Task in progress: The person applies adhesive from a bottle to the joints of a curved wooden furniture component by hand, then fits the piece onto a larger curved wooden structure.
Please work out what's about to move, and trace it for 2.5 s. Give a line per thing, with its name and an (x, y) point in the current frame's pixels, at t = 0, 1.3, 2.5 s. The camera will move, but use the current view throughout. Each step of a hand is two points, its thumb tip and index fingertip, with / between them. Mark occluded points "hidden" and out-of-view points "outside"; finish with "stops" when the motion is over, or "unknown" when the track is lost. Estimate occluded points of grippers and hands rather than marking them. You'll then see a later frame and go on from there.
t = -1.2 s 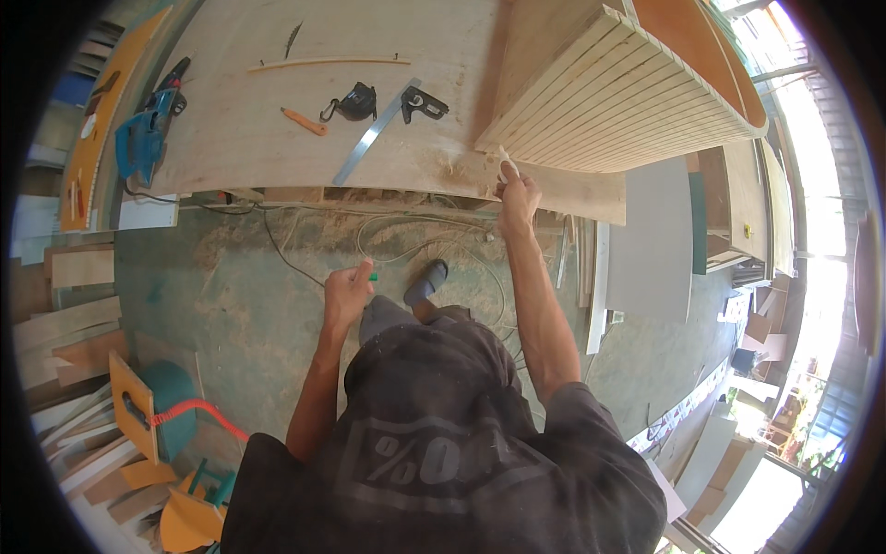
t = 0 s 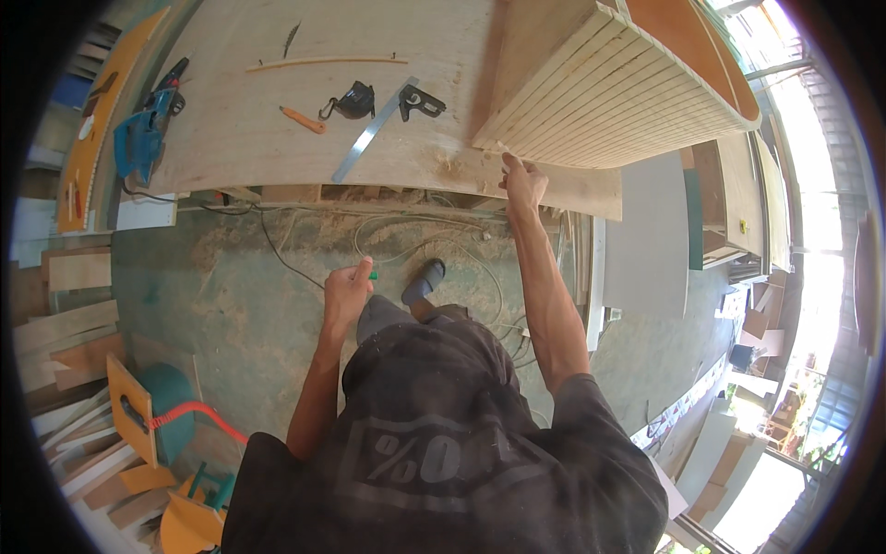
small white glue bottle: (508, 162) (444, 280) (426, 308)
green bottle cap: (372, 276) hidden (411, 303)
left hand: (368, 258)/(364, 289) (403, 271)/(397, 275) (410, 295)/(398, 284)
right hand: (505, 154)/(509, 164) (443, 290)/(439, 271) (432, 310)/(419, 296)

